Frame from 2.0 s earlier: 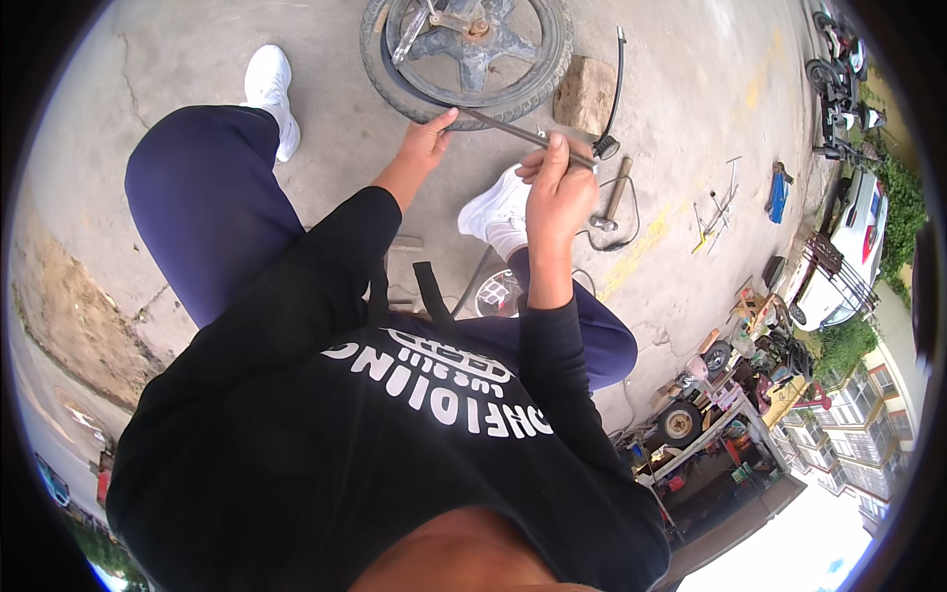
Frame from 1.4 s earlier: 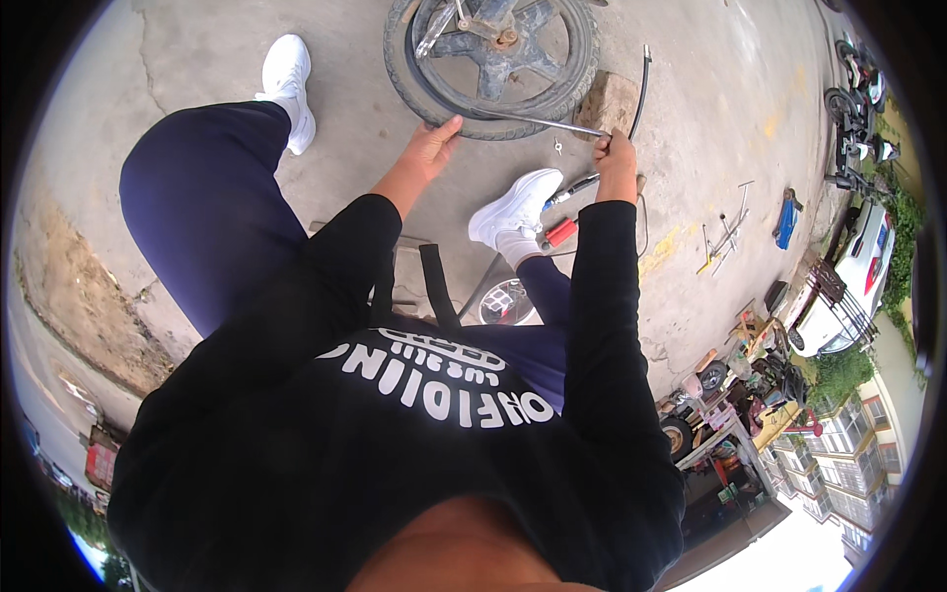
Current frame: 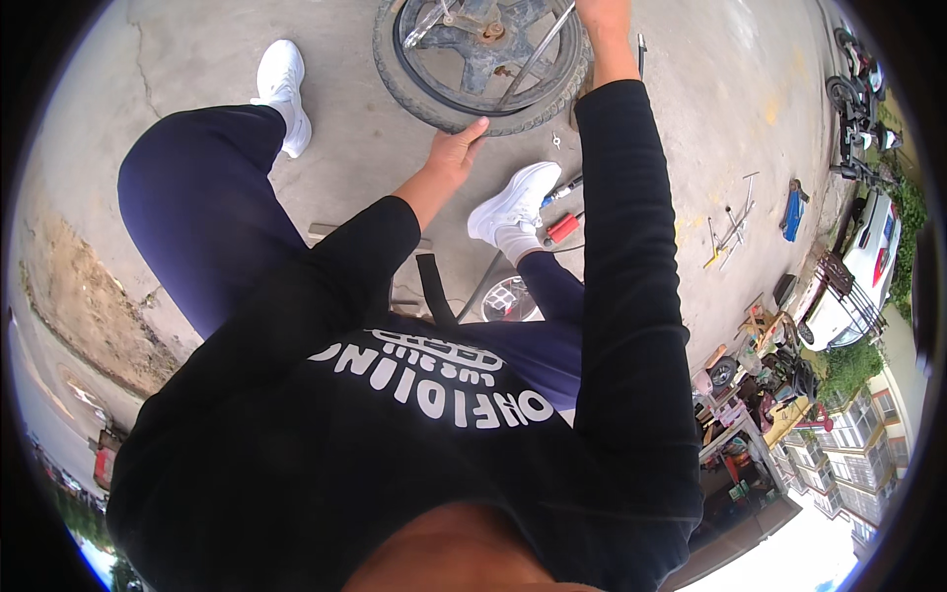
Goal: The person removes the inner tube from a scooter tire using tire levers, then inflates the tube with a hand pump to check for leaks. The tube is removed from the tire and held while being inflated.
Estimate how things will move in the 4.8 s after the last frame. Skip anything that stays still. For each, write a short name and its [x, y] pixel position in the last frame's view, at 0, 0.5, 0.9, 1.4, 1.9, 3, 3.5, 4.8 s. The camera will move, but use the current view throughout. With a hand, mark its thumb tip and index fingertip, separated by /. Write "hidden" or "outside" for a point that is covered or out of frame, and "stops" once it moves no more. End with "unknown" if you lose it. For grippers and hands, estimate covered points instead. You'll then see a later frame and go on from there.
long steel tire lever: [539, 53] [564, 159] [565, 177] [575, 149] [538, 33] [594, 3] [633, 141] [555, 200]
flat shiny tire lever: [426, 24] [426, 24] [426, 24] [426, 24] [426, 24] outside [640, 62] [610, 174]
scooter front wheel with tire: [484, 41] [471, 37] [467, 37] [469, 37] [476, 44] [477, 39] [469, 45] [440, 27]
left hand: [480, 123]/[465, 111] [466, 116]/[444, 111] [498, 114]/[475, 108] [496, 118]/[477, 109] [442, 99]/[446, 102] [385, 30]/[392, 45] [370, 35]/[378, 50] [353, 36]/[367, 47]
right hand: outside [611, 199]/[599, 191] [611, 231]/[599, 218] [613, 160]/[592, 156] outside outside [680, 118]/[678, 121] [591, 216]/[589, 213]

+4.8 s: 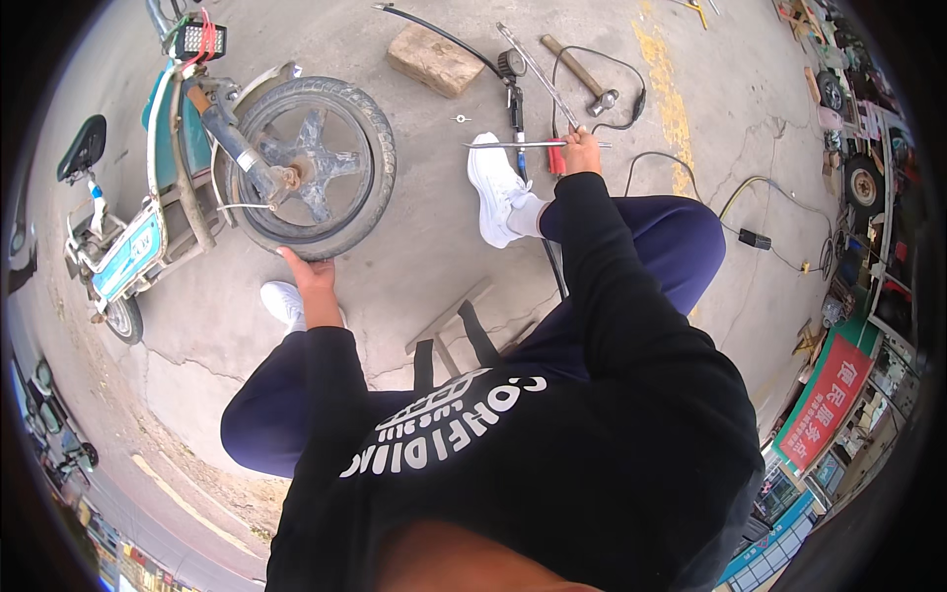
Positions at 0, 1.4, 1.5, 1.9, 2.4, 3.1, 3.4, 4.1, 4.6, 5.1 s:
long steel tire lever: [536, 144] [459, 126] [463, 117] [460, 173] [426, 225] [342, 124] [430, 127] [438, 220] [324, 139] [459, 142]
flat shiny tire lever: [539, 77] [600, 86] stops
scooter front wheel with tire: [308, 170] [315, 164] [317, 162] stops
left hand: [276, 245]/[297, 230] [321, 226]/[334, 219] [312, 227]/[323, 220] [351, 213]/[347, 214] [362, 212]/[352, 210] [356, 221]/[347, 211] [323, 232]/[320, 227] [374, 201]/[364, 201] [377, 210]/[367, 205] [346, 219]/[344, 217]
right hand: [574, 120]/[569, 120] [527, 70]/[509, 69] [528, 61]/[506, 59] [507, 129]/[485, 132] [483, 220]/[459, 225] [318, 81]/[330, 88] [467, 97]/[464, 107] [476, 221]/[463, 213] [301, 112]/[330, 108] [501, 116]/[489, 123]

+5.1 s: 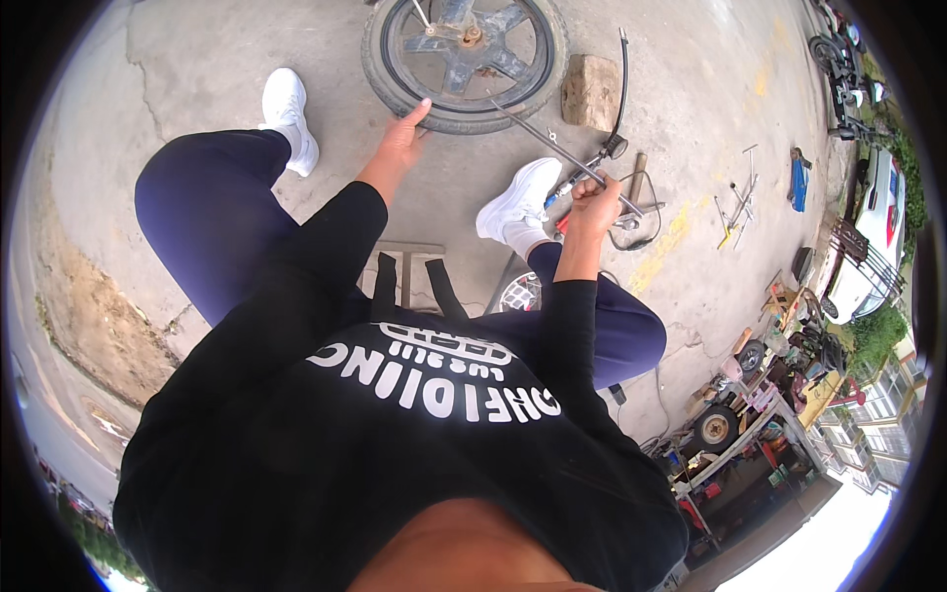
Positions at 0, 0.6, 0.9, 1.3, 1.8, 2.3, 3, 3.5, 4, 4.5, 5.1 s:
long steel tire lever: [565, 154] [509, 170] [533, 134] [535, 160] [576, 132] [514, 128] hidden hidden hidden hidden hidden
left hand: [424, 101]/[411, 96] [429, 108]/[418, 100] [436, 118]/[426, 109] [432, 94]/[434, 110] [409, 93]/[397, 99] [412, 102]/[408, 102] [396, 74]/[383, 64] [404, 64]/[382, 51] [407, 60]/[384, 48] stops
right hand: [608, 173]/[595, 167] [540, 189]/[523, 175] [566, 128]/[542, 130] [561, 154]/[550, 164] [582, 155]/[576, 140] [548, 125]/[544, 119] [465, 105]/[452, 95] [458, 107]/[450, 89] [464, 107]/[457, 100] [459, 117]/[452, 106] [446, 115]/[445, 115]

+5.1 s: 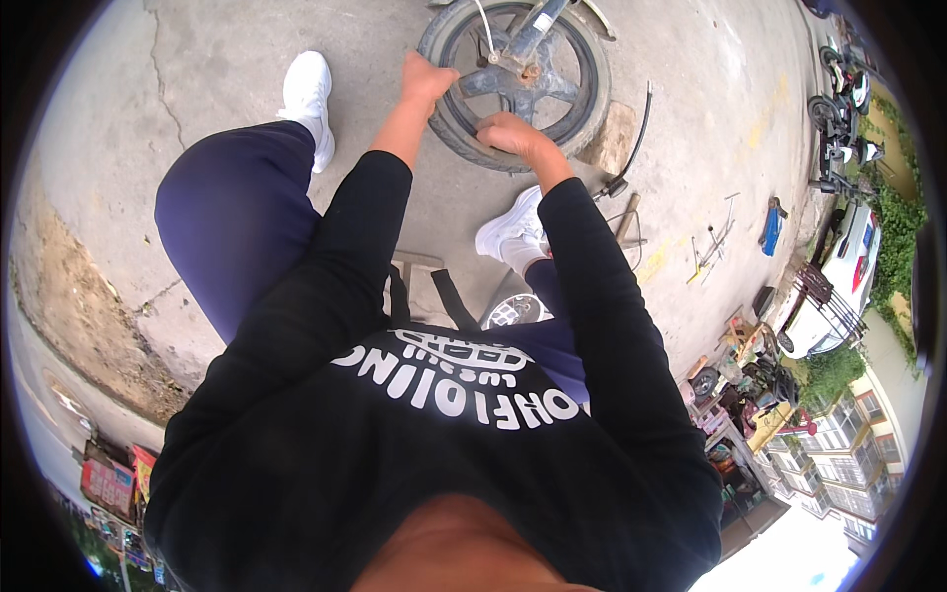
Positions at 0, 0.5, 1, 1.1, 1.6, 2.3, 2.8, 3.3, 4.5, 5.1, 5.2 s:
black rubber inner tube: hidden hidden hidden hidden [454, 107] [442, 115] [463, 80] [454, 66] [535, 84] [578, 90] [582, 81]
left hand: [452, 72]/[427, 60] [445, 69]/[433, 61] [441, 83]/[435, 73] [435, 80]/[431, 70] [430, 79]/[425, 68] [439, 89]/[436, 81] [431, 86]/[432, 73] [442, 95]/[426, 78] [451, 96]/[413, 76] [433, 72]/[408, 74] [439, 51]/[412, 44]
right hand: [480, 139]/[475, 136] [476, 146]/[468, 138] [462, 141]/[472, 144] [458, 121]/[465, 132] [469, 96]/[471, 110] [435, 97]/[440, 99] [484, 74]/[481, 71] [467, 82]/[482, 81] [584, 82]/[579, 70] [502, 130]/[519, 119] [503, 137]/[517, 128]

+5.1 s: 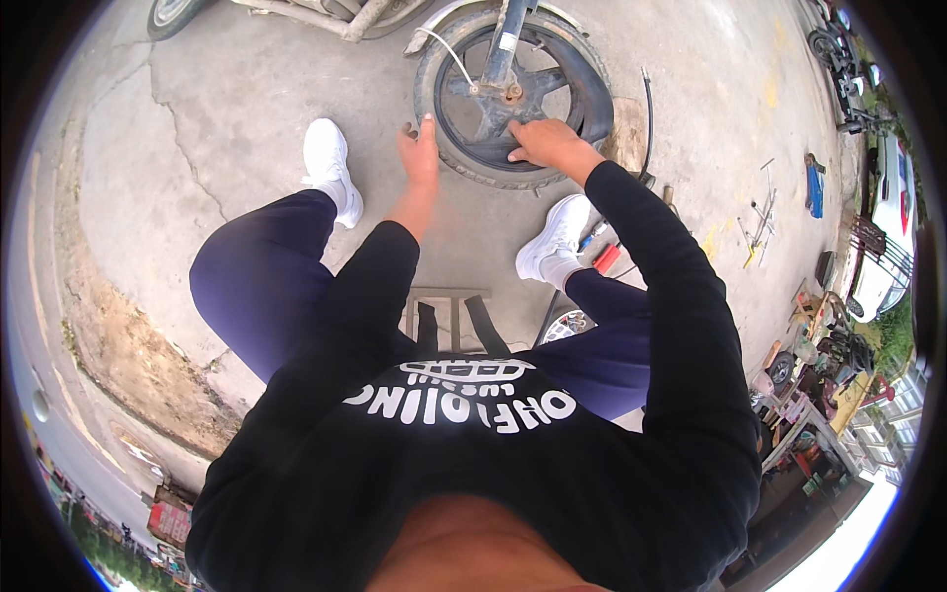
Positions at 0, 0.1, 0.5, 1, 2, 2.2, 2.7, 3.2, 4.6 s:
black rubber inner tube: [570, 96] [570, 86] [514, 95] [548, 106] [482, 97] [508, 90] [563, 114] [520, 109] [526, 123]
left hand: [431, 116]/[412, 122] [430, 95]/[407, 94] [439, 94]/[419, 93] [437, 81]/[410, 62] [470, 144]/[438, 147] [470, 141]/[435, 146] [468, 143]/[430, 145] [470, 148]/[439, 153] [445, 134]/[430, 134]
right hand: [509, 154]/[523, 140] [511, 161]/[523, 149] [505, 63]/[499, 79] [570, 155]/[581, 140] [485, 74]/[486, 61] [567, 11]/[560, 6] [530, 135]/[527, 116] [473, 118]/[475, 128] [528, 108]/[513, 100]

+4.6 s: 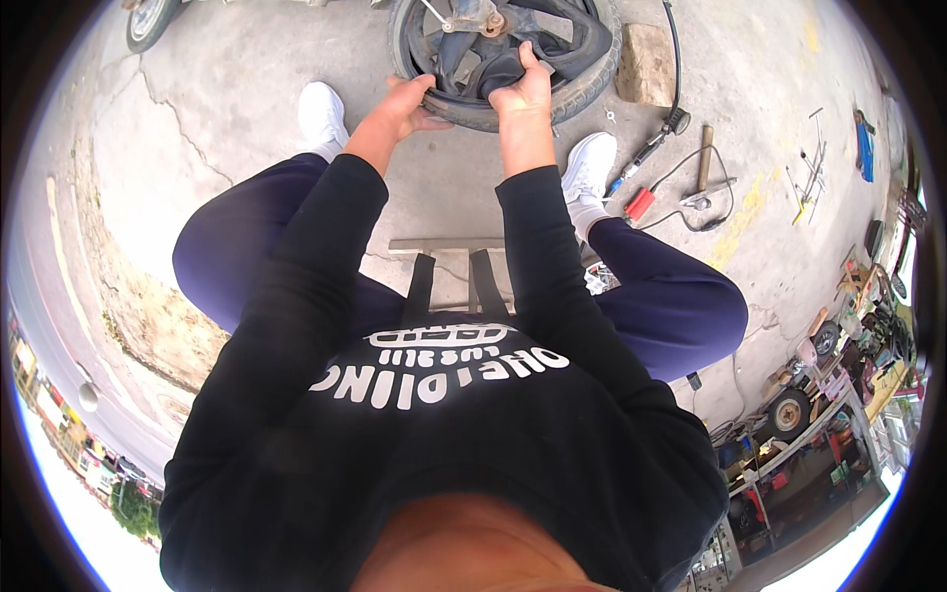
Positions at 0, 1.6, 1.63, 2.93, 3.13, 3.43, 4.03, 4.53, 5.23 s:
black rubber inner tube: [525, 56] [498, 61] [496, 55] [469, 40] [489, 73] [484, 64] [442, 72] [428, 76] [484, 35]
left hand: [435, 78]/[423, 81] [380, 51]/[380, 49] [374, 47]/[375, 45] [358, 66]/[349, 73] [377, 91]/[373, 97] [395, 73]/[402, 79] [329, 78]/[335, 78] [334, 58]/[348, 57] [399, 6]/[389, 0]
right hand: [524, 40]/[508, 34] [575, 91]/[568, 84] [578, 84]/[577, 79] outside [606, 28]/[613, 23] [564, 15]/[576, 9] [499, 97]/[514, 63] [473, 136]/[455, 98] [544, 70]/[531, 93]

